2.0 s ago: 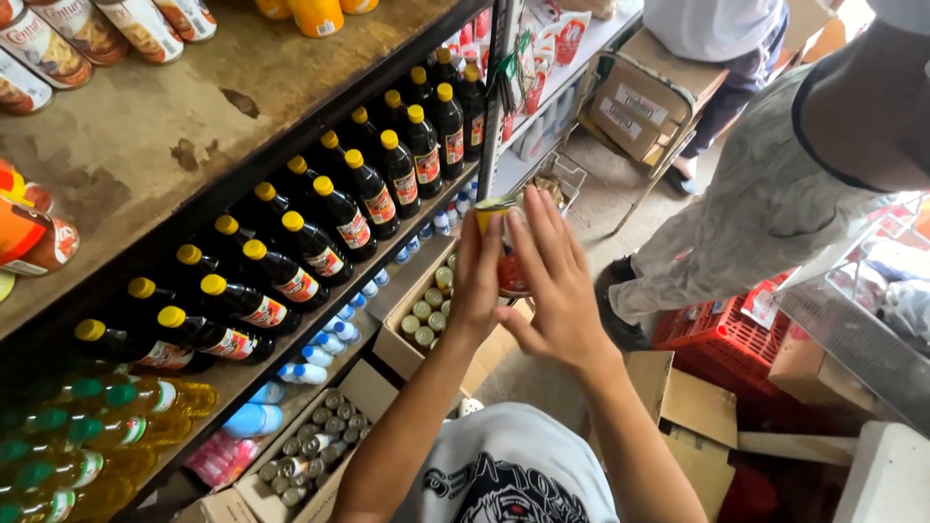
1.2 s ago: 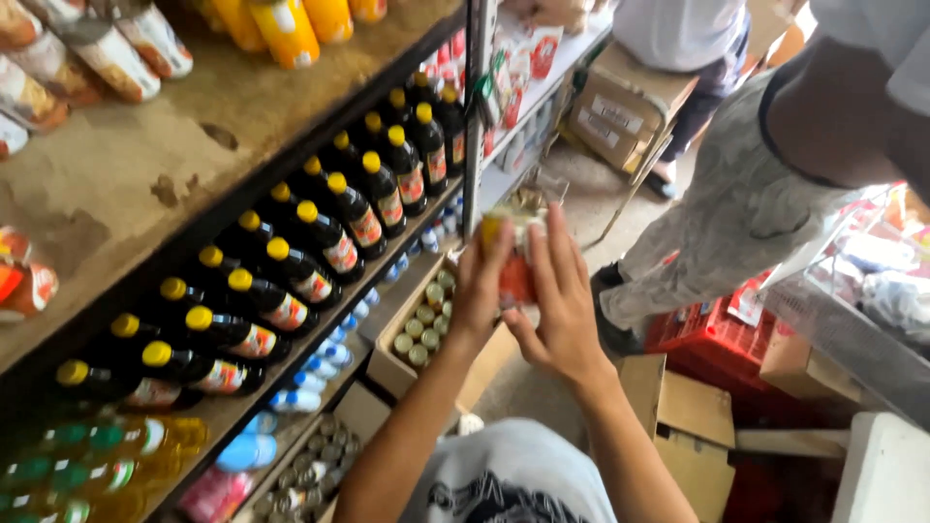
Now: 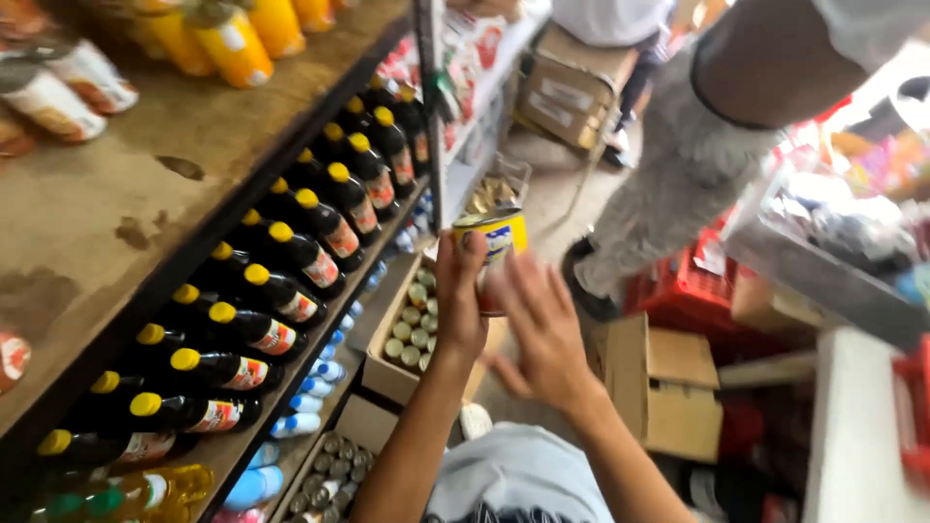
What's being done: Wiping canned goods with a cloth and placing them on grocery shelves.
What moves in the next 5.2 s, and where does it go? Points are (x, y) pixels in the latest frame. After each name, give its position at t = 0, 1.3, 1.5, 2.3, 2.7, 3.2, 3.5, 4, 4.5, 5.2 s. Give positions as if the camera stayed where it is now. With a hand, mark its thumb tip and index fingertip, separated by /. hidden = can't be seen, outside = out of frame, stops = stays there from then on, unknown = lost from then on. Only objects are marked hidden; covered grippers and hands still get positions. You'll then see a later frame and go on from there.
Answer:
yellow Argentina corned beef can: (493, 259) (508, 282) (488, 284) (404, 223) (364, 213) (310, 208) (334, 199) (376, 137) (402, 118) (444, 131)
small white cloth: hidden (494, 322) (478, 302) (405, 210) (350, 191) (329, 251) (325, 170) (372, 152) (409, 158) (444, 99)
left hand: (481, 232)/(477, 222) (466, 264)/(480, 248) (455, 259)/(471, 247) (385, 203)/(395, 185) (327, 188)/(355, 172) (252, 194)/(303, 185) (302, 159)/(338, 157) (348, 118)/(364, 103) (363, 95)/(383, 84) (420, 93)/(434, 76)
right hand: (478, 363)/(495, 278) (491, 399)/(489, 313) (499, 420)/(487, 331) (445, 330)/(412, 238) (382, 310)/(356, 209) (355, 343)/(329, 262) (349, 260)/(324, 175) (399, 239)/(372, 163) (429, 251)/(405, 183) (451, 188)/(437, 100)

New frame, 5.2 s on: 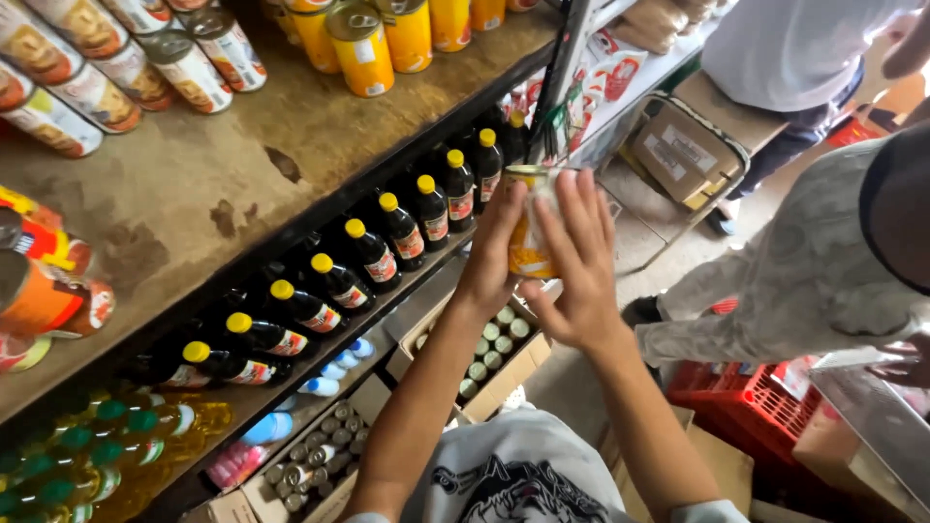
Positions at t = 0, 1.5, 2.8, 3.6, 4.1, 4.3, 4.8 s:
yellow Argentina corned beef can: (533, 222) (552, 201) (465, 199) (498, 190) (504, 190) (487, 212) (462, 247)
small white cloth: (543, 203) (540, 229) (486, 192) (535, 210) (495, 227) (531, 207) (492, 246)
left hand: (521, 182)/(543, 160) (523, 183)/(541, 174) (443, 168)/(469, 164) (473, 181)/(510, 175) (483, 175)/(516, 171) (469, 191)/(480, 195) (452, 224)/(453, 230)
right hand: (518, 296)/(536, 200) (532, 310)/(534, 229) (484, 270)/(486, 189) (526, 226)/(537, 206) (509, 237)/(496, 246) (536, 208)/(527, 220) (499, 247)/(488, 253)

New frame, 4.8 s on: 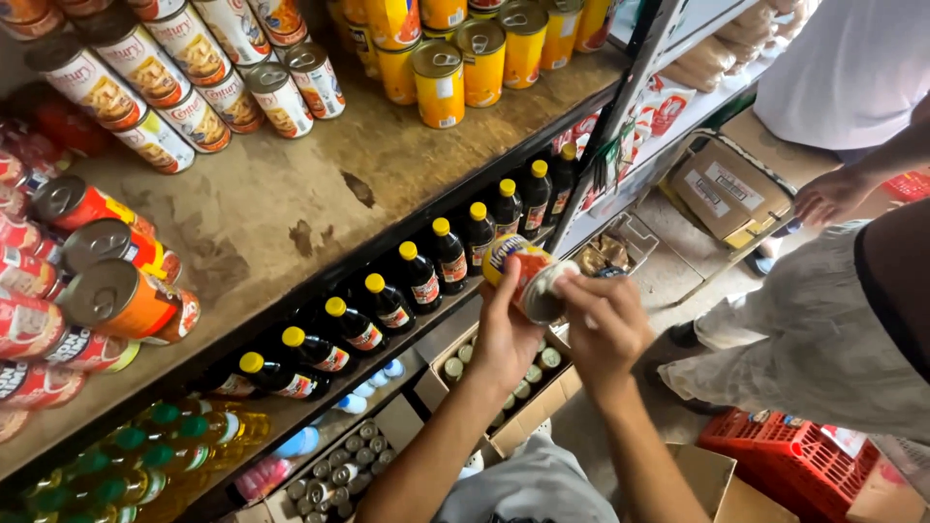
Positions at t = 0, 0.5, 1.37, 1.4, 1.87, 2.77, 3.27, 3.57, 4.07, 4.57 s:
yellow Argentina corned beef can: (527, 278) (547, 161) outside outside outside outside hidden hidden hidden hidden
small white cloth: (561, 279) (603, 188) hidden hidden hidden (549, 112) (586, 276) (598, 351) (558, 355) (546, 356)
left hand: (517, 254)/(511, 258) (557, 164)/(523, 146) outside outside outside (554, 125)/(538, 110) (508, 319)/(502, 310) (512, 350)/(507, 344) (507, 343)/(507, 331) (491, 330)/(501, 311)
right hand: (567, 280)/(557, 285) (593, 186)/(622, 138) (539, 131)/(540, 131) (539, 132)/(539, 130) (549, 121)/(531, 118) (553, 124)/(551, 111) (589, 278)/(590, 268) (596, 348)/(598, 340) (559, 357)/(557, 352) (547, 358)/(546, 354)

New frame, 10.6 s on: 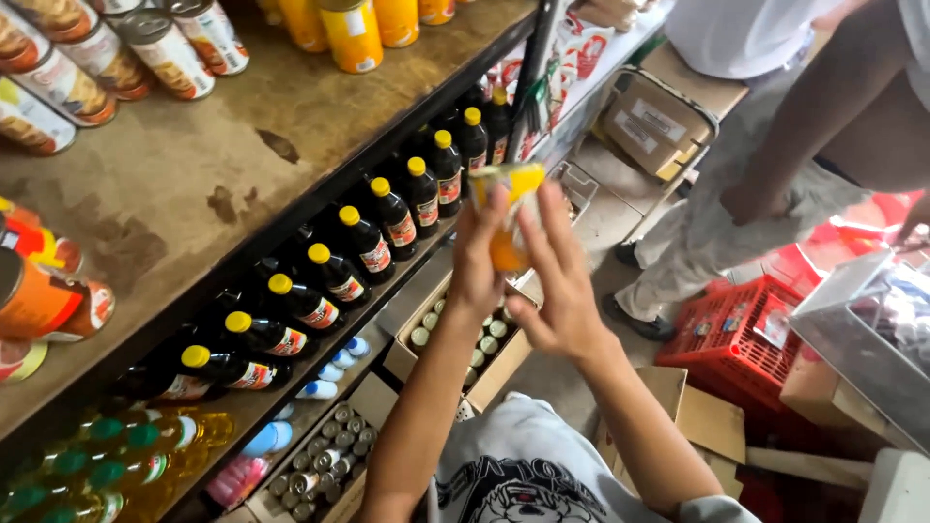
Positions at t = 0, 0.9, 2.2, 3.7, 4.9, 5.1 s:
yellow Argentina corned beef can: (509, 215) (429, 224) (443, 234) (468, 234) (426, 222) (449, 227)
small white cloth: (522, 221) (436, 261) (445, 237) (499, 240) (447, 244) (447, 240)
left hand: (502, 188)/(506, 165) (404, 207)/(415, 188) (409, 208)/(441, 183) (468, 209)/(464, 193) (463, 243)/(410, 189) (477, 242)/(433, 189)
right hand: (503, 309)/(518, 213) (438, 358)/(434, 257) (445, 340)/(441, 240) (482, 303)/(501, 211) (470, 248)/(451, 250) (467, 241)/(452, 250)

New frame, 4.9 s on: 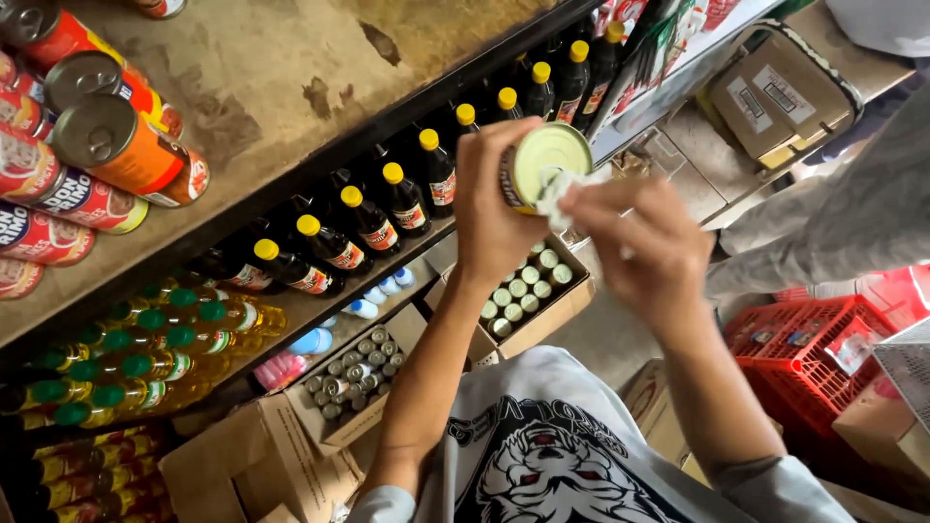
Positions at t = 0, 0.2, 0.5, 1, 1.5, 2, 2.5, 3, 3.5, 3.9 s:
yellow Argentina corned beef can: (542, 169) (565, 179) (564, 190) (550, 194) (543, 193) (538, 198) (556, 184) (576, 191) (556, 187) (548, 187)
small white cloth: (564, 196) (565, 191) (582, 195) (578, 205) (540, 173) (546, 159) (591, 170) (589, 170) (567, 159) (580, 166)
left hand: (572, 199)/(538, 128) (588, 200)/(562, 132) (590, 210)/(567, 142) (581, 215)/(551, 148) (571, 211)/(537, 148) (565, 221)/(532, 155) (574, 214)/(553, 141) (599, 210)/(578, 144) (580, 201)/(556, 141) (575, 202)/(546, 142)
right hand: (587, 205)/(569, 203) (586, 197)/(570, 203) (597, 197)/(581, 202) (586, 211)/(581, 206) (557, 196)/(535, 206) (555, 171)/(542, 176) (577, 190)/(568, 188) (587, 186)/(575, 185) (581, 162)/(573, 164) (565, 193)/(559, 192)

